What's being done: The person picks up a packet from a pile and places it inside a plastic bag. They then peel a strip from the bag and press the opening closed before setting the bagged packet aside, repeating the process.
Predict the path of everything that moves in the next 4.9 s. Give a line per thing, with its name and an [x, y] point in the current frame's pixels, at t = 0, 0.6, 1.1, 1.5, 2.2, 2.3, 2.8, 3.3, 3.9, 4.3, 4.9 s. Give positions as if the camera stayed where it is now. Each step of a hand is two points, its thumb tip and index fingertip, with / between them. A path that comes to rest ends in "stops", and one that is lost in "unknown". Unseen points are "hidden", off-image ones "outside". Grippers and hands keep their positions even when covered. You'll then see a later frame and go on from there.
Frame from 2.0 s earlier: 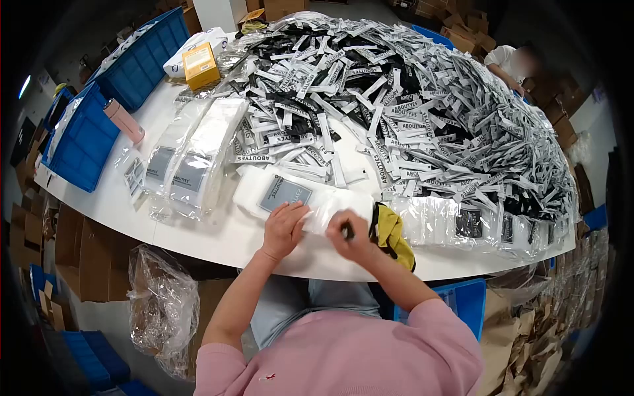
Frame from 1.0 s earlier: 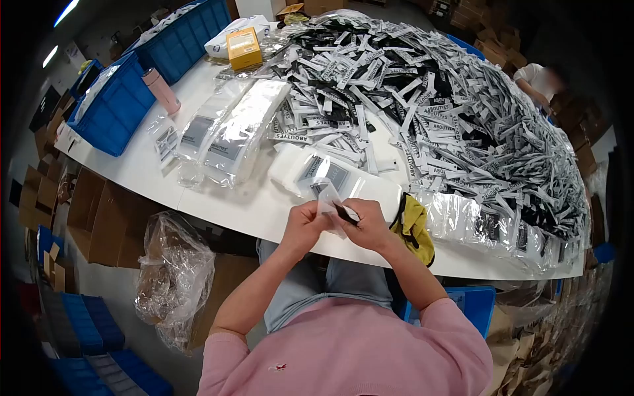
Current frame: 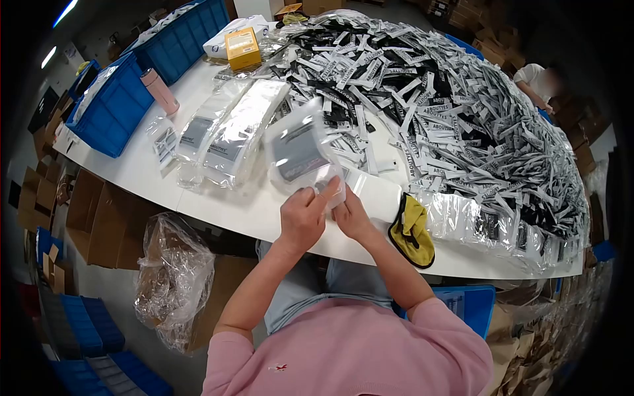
clear plastic bag with gray label: [300, 148] [313, 170] [334, 206] [300, 230] [319, 243] [329, 245] [436, 323] hidden hidden hidden hidden
bunch of black and white packets: [326, 182] [312, 182] [305, 211] [300, 234] [319, 242] [331, 244] [435, 324] hidden hidden hidden hidden
bunch of black and white packets: hidden hidden hidden hidden hidden hidden hidden [399, 142] [364, 86] [345, 93] [349, 234]
left hand: [314, 204]/[332, 178] [327, 210]/[343, 176] [322, 192]/[346, 153] [312, 203]/[310, 202] [323, 220]/[318, 215] [328, 222]/[318, 218] [339, 215]/[342, 196] [338, 215]/[344, 194] [338, 214]/[343, 193] [337, 214]/[343, 193] [330, 196]/[334, 187]
right hand: [328, 198]/[331, 180] [328, 204]/[324, 195] [331, 205]/[325, 199] [332, 210]/[330, 210] [331, 219]/[333, 217] [340, 223]/[347, 224] [432, 215]/[430, 213] [402, 155]/[400, 150] [356, 80]/[359, 85] [341, 97]/[348, 96] [335, 235]/[341, 224]

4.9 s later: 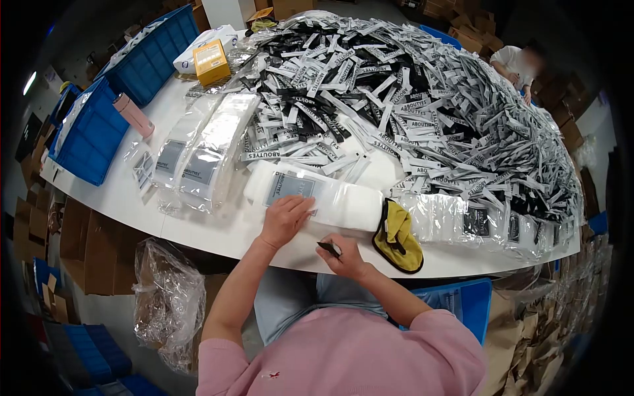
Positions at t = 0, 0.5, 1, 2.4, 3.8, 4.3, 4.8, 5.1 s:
clear plastic bag with gray label: [294, 189] [291, 213] [298, 220] [273, 185] [281, 274] [313, 265] [424, 326] hidden
bunch of black and white packets: [330, 249] [350, 223] [323, 234] [304, 219] [285, 277] [315, 268] [424, 327] hidden
left hand: [308, 211]/[311, 202] [296, 224]/[306, 207] [316, 245]/[312, 228] [289, 223]/[291, 188] [294, 234]/[283, 239] [304, 244]/[300, 243] [319, 233]/[324, 211] [312, 229]/[319, 209]
right hand: [316, 252]/[321, 240] [333, 224]/[337, 233] [313, 237]/[318, 234] [299, 229]/[296, 213] [302, 246]/[304, 238] [328, 247]/[333, 245] [391, 217]/[389, 215] [336, 165]/[335, 162]

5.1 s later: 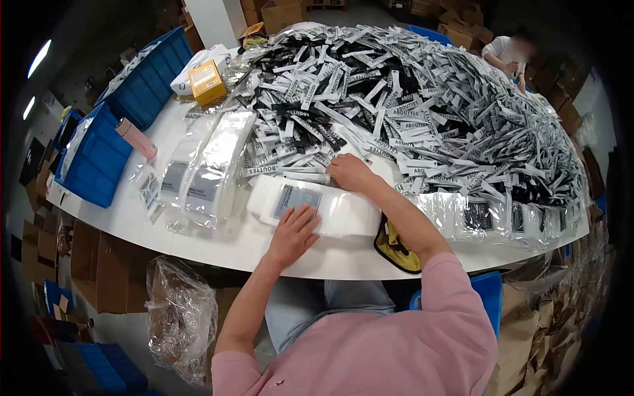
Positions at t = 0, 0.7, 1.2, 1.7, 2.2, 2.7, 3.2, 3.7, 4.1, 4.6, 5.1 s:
clear plastic bag with gray label: [300, 202] [300, 202] [288, 210] [291, 233] [292, 223] [256, 190] [258, 199] [266, 218] [299, 255] [283, 288] [291, 288]
bunch of black and white packets: [330, 168] [337, 141] [332, 242] [316, 241] [300, 271] [309, 233] [296, 232] [270, 220] [277, 252] [287, 291] [291, 289]
left hand: [315, 237]/[319, 217] [304, 229]/[306, 216] [290, 215]/[293, 203] [310, 253]/[312, 245] [301, 248]/[299, 237] [274, 232]/[279, 199] [293, 237]/[275, 206] [310, 252]/[311, 221] [288, 251]/[296, 213] [291, 251]/[283, 257] [287, 260]/[286, 258]
right hand: [333, 173]/[332, 171] [325, 129]/[328, 135] [313, 249]/[322, 248] [308, 253]/[312, 244] [308, 263]/[309, 257] [302, 242]/[305, 224] [295, 242]/[294, 249] [306, 228]/[304, 231] [305, 247]/[304, 244] [298, 253]/[300, 254] [301, 259]/[304, 259]

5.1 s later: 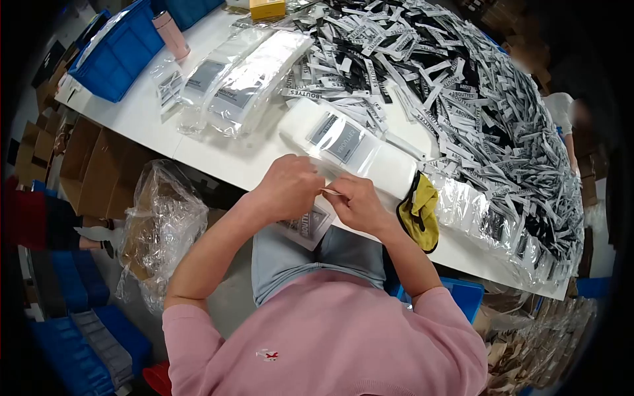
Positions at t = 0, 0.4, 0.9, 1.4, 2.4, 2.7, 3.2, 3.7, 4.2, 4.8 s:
clear plastic bag with gray label: [308, 225] [433, 288] hidden hidden hidden hidden hidden hidden hidden hidden
clear plastic bag with gray label: [338, 138] [338, 138] [338, 138] [338, 138] [328, 159] [322, 170] [331, 177] [348, 159] [321, 117] [304, 137]
bunch of black and white packets: [307, 226] [432, 290] hidden hidden hidden hidden hidden hidden hidden hidden
bunch of black and white packets: hidden hidden [396, 136] [380, 87] [375, 190] [376, 164] [351, 187] [322, 207] [339, 174] [296, 147]
left hand: [313, 193]/[313, 189] [301, 187]/[294, 187] [340, 178]/[349, 152] [336, 173]/[341, 151] [329, 178]/[346, 165] [327, 204]/[349, 189] [329, 192]/[336, 183] [314, 189]/[328, 160] [320, 174]/[343, 144] [330, 192]/[346, 143]
right hand: [330, 195]/[332, 197] [446, 264]/[449, 260] [401, 144]/[397, 134] [373, 88]/[383, 88] [358, 187]/[364, 192] [360, 172]/[358, 181] [332, 196]/[333, 186] [328, 198]/[333, 192] [323, 173]/[323, 153] [329, 170]/[326, 170]

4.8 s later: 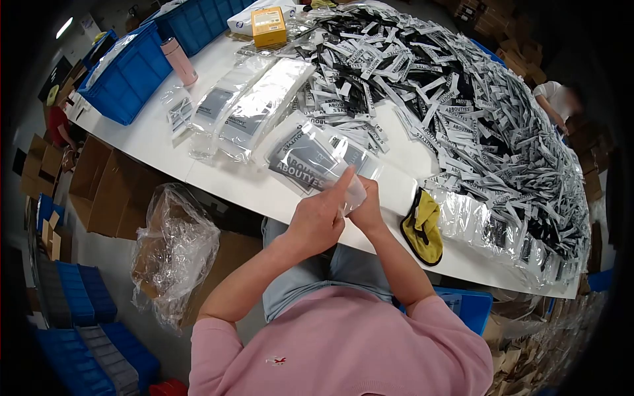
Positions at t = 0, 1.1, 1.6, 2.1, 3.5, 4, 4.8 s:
clear plastic bag with gray label: [310, 161] [321, 224] [453, 295] hidden hidden hidden hidden
clear plastic bag with gray label: [352, 156] [352, 156] [352, 156] [352, 156] [352, 156] [350, 163] [355, 169]
bunch of black and white packets: [303, 171] [323, 224] [455, 295] hidden hidden hidden hidden
bunch of black and white packets: hidden hidden hidden [414, 131] [405, 127] [358, 222] [358, 203]
left hand: [336, 211]/[348, 165] [316, 198]/[316, 196] [307, 199]/[299, 197] [346, 197]/[353, 175] [348, 196]/[354, 172] [341, 174]/[345, 165] [352, 203]/[356, 198]
right hand: [334, 191]/[332, 191] [332, 208]/[339, 207] [456, 267]/[457, 261] [423, 137]/[425, 136] [400, 133]/[408, 132] [348, 225]/[355, 220] [350, 210]/[354, 201]

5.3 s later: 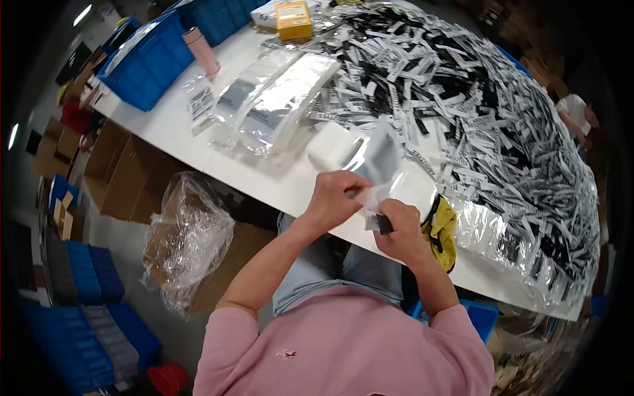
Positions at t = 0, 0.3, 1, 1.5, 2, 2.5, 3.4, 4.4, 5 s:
clear plastic bag with gray label: [380, 166] [373, 168] [330, 133] [312, 157] [332, 206] [305, 233] [403, 259] hidden hidden
bunch of black and white packets: [377, 223] [375, 210] [350, 161] [307, 164] [307, 202] [306, 239] [401, 265] hidden hidden
bunch of black and white packets: hidden hidden hidden hidden hidden hidden hidden [420, 117] [441, 148]
left hand: [362, 194]/[366, 186] [351, 191]/[364, 170] [340, 197]/[347, 168] [332, 202]/[330, 166] [309, 199]/[337, 165] [322, 207]/[315, 207] [342, 210]/[328, 208] [367, 199]/[374, 179] [364, 188]/[368, 177]
right hand: [377, 223]/[378, 215] [364, 207]/[370, 203] [346, 182]/[342, 183] [331, 200]/[327, 198] [330, 203]/[326, 201] [335, 212]/[333, 212] [428, 246]/[432, 244] [415, 112]/[422, 112] [429, 134]/[431, 143]

